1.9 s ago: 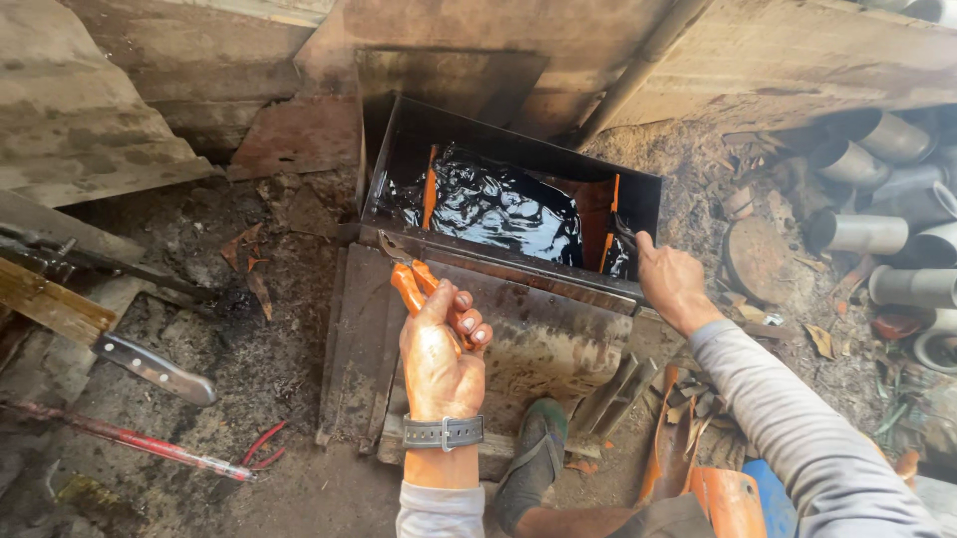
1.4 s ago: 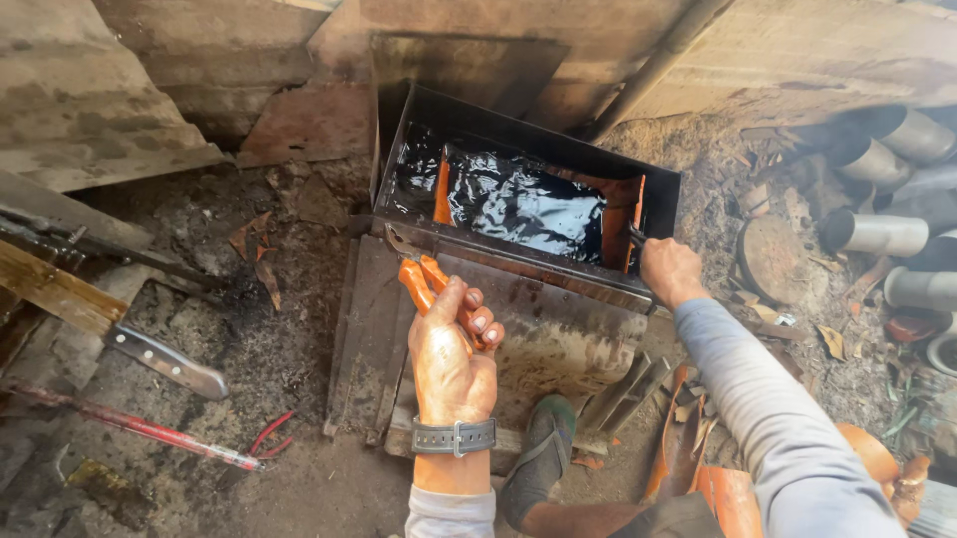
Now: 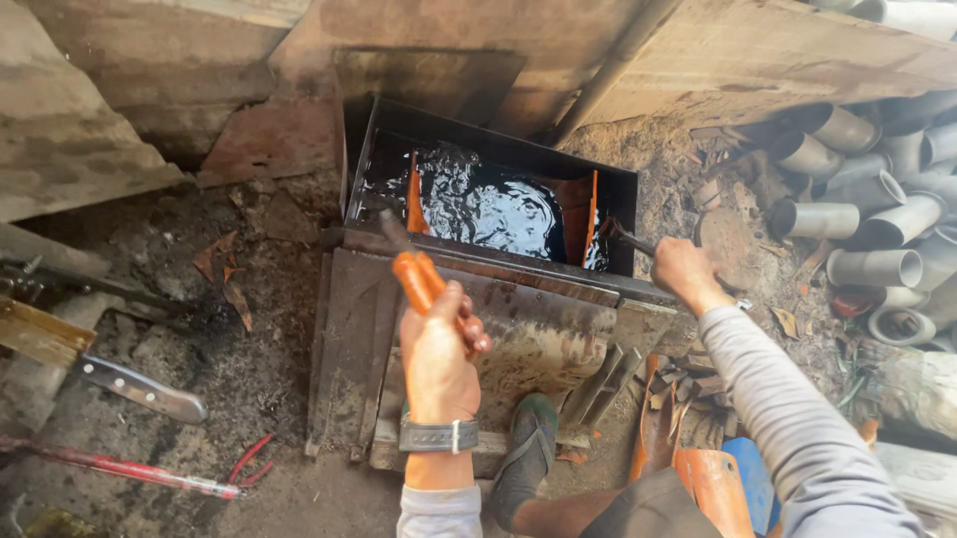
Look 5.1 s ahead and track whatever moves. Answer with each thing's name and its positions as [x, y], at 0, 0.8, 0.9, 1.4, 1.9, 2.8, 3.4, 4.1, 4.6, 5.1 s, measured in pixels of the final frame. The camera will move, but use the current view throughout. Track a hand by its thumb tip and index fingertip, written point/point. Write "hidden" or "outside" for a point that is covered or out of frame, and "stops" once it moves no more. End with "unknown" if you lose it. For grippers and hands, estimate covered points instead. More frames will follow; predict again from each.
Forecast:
orange-handled pliers: [414, 272] [601, 227] [611, 210] [566, 216] [591, 218] [586, 217] [582, 217] hidden hidden hidden
black metal tongs: [632, 242] [701, 232] [718, 237] [755, 257] [727, 252] [709, 251] [724, 250] [717, 247] stops
curved orange plastic sheet: [504, 208] [584, 181] [584, 181] [504, 197] [529, 198] [550, 197] [568, 196] [507, 166] [500, 163] [515, 164]
left hand: [455, 283]/[455, 288] [600, 257]/[583, 230] [603, 240]/[589, 213] [562, 238]/[536, 212] [587, 237]/[562, 208] [614, 221]/[585, 216] [588, 235]/[553, 216] [543, 229]/[525, 215] [570, 222]/[555, 221] [562, 210]/[541, 195]
right hand: [666, 259]/[665, 260] [685, 283]/[677, 251] [698, 286]/[690, 253] [729, 308]/[721, 272] [709, 302]/[698, 271] [696, 303]/[682, 271] stops

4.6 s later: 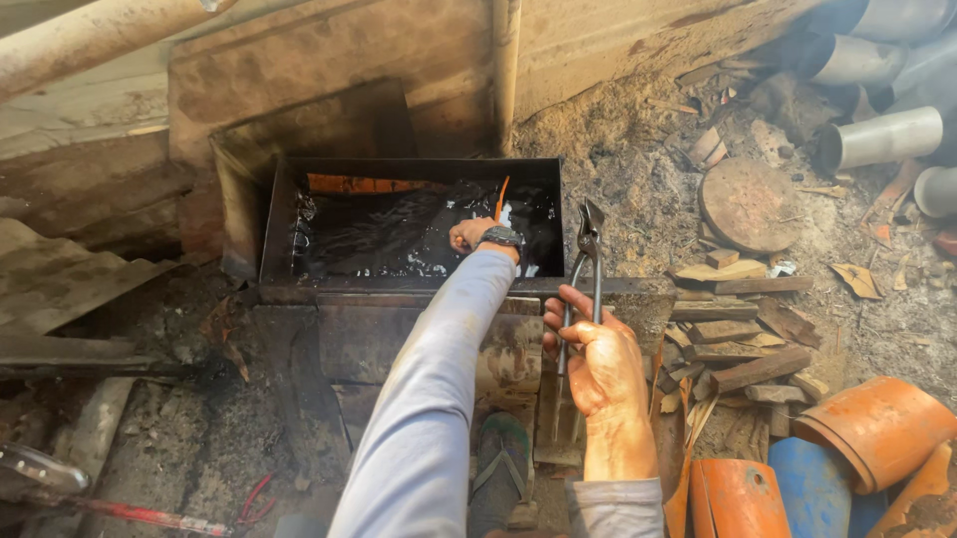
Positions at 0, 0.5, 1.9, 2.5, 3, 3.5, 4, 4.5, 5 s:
black metal tongs: [586, 262] [595, 262] [541, 243] [521, 241] [516, 227] [515, 228] hidden hidden hidden
left hand: [498, 247]/[487, 248] [475, 240]/[450, 229] [404, 319]/[403, 311] [403, 319]/[403, 316] [396, 315]/[400, 305] [394, 314]/[395, 308] [395, 317]/[397, 308] [396, 316]/[398, 311] [409, 319]/[413, 317]
right hand: [569, 331]/[563, 292] [578, 327]/[572, 293] [552, 254]/[538, 243] [530, 248]/[523, 244] [535, 225]/[542, 231] [534, 228]/[543, 233] [529, 239]/[539, 243] [528, 247]/[534, 250] [536, 247]/[542, 252]

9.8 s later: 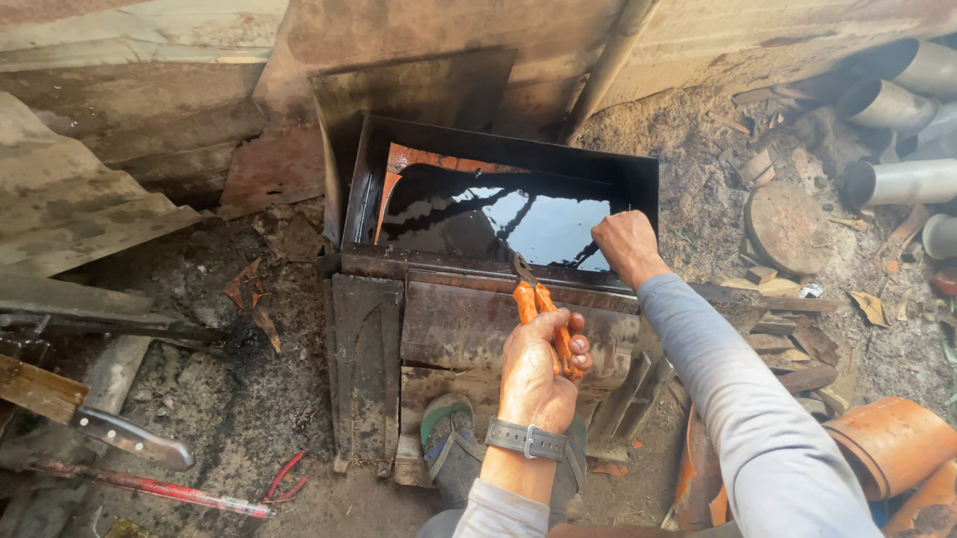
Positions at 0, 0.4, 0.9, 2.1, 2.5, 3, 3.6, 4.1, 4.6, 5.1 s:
orange-handled pliers: [534, 302] [533, 301] [529, 299] [481, 294] [503, 304] [522, 303] [540, 304] stops
black metal tongs: hidden hidden [623, 232] hidden [597, 231] [602, 234] [597, 237] stops
left hand: [558, 312]/[560, 313] [558, 314]/[560, 314] [554, 310]/[555, 311] [512, 315]/[496, 307] [529, 319]/[518, 314] [550, 320]/[539, 313] [568, 319]/[556, 312] stops
right hand: [615, 239]/[616, 247] [615, 239]/[616, 247] [648, 238]/[650, 247] [611, 241]/[613, 245] [615, 235]/[617, 245] stops

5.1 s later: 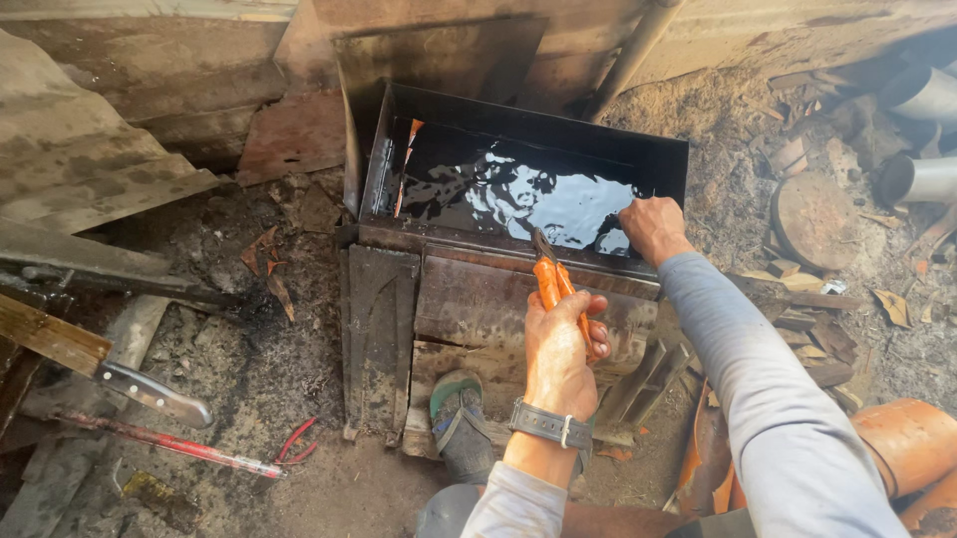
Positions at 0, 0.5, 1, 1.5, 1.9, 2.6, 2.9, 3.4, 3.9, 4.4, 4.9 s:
black metal tongs: [613, 221] [614, 221] [614, 222] [613, 222] [611, 222] [660, 206] [660, 206] [651, 220] [628, 223] [655, 220] [658, 204]
curved orange plastic sheet: [505, 182] [507, 184] [506, 183] [507, 184] [507, 184] [520, 188] stops
right hand: [639, 221]/[637, 229] [638, 222]/[636, 229] [637, 222]/[637, 230] [636, 223]/[637, 231] [633, 223]/[634, 231] [685, 210]/[688, 219] [689, 209]/[692, 220] [681, 225]/[682, 234] [644, 223]/[652, 231] [681, 231]/[680, 237] [689, 219]/[692, 219]

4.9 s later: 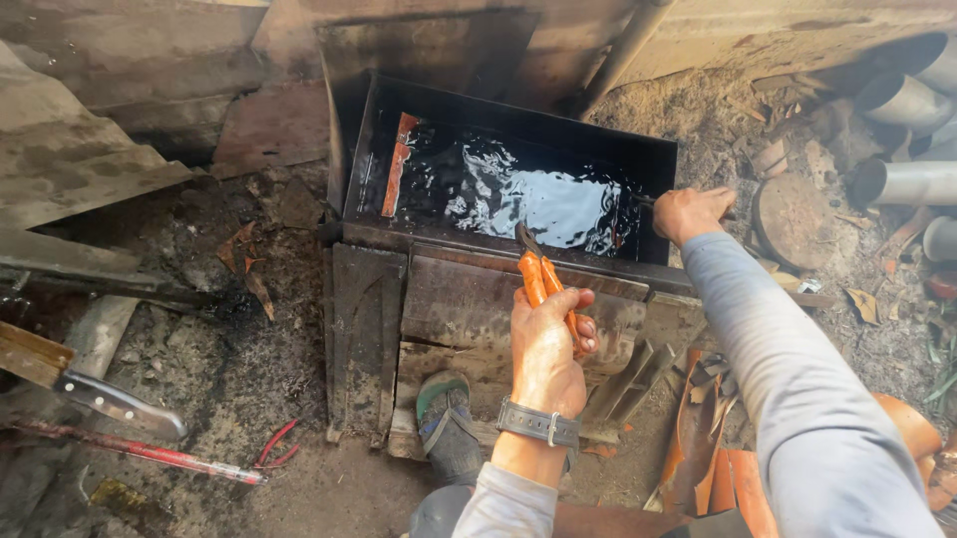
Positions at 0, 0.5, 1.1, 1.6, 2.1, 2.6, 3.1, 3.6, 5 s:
black metal tongs: [646, 202] [643, 197] [640, 206] [650, 211] [643, 228] [637, 258] [648, 228] [632, 217] [648, 221]
curved orange plastic sheet: [505, 182] [502, 180] [506, 190] [526, 193] [573, 200] [572, 202] [579, 199] [585, 206] [578, 206]
left hand: [572, 293]/[556, 285] [568, 288]/[555, 279] [571, 290]/[557, 279] [572, 290]/[556, 280] [565, 291]/[552, 279] [559, 294]/[544, 280] [557, 302]/[543, 290] [552, 297]/[540, 284] [550, 295]/[538, 282]
right hand: [676, 218]/[679, 217] [667, 216]/[681, 207] [668, 216]/[671, 218] [668, 233]/[685, 231] [654, 256]/[669, 258] [658, 303]/[662, 300] [670, 260]/[672, 260] [648, 237]/[651, 241] [657, 241]/[674, 254]

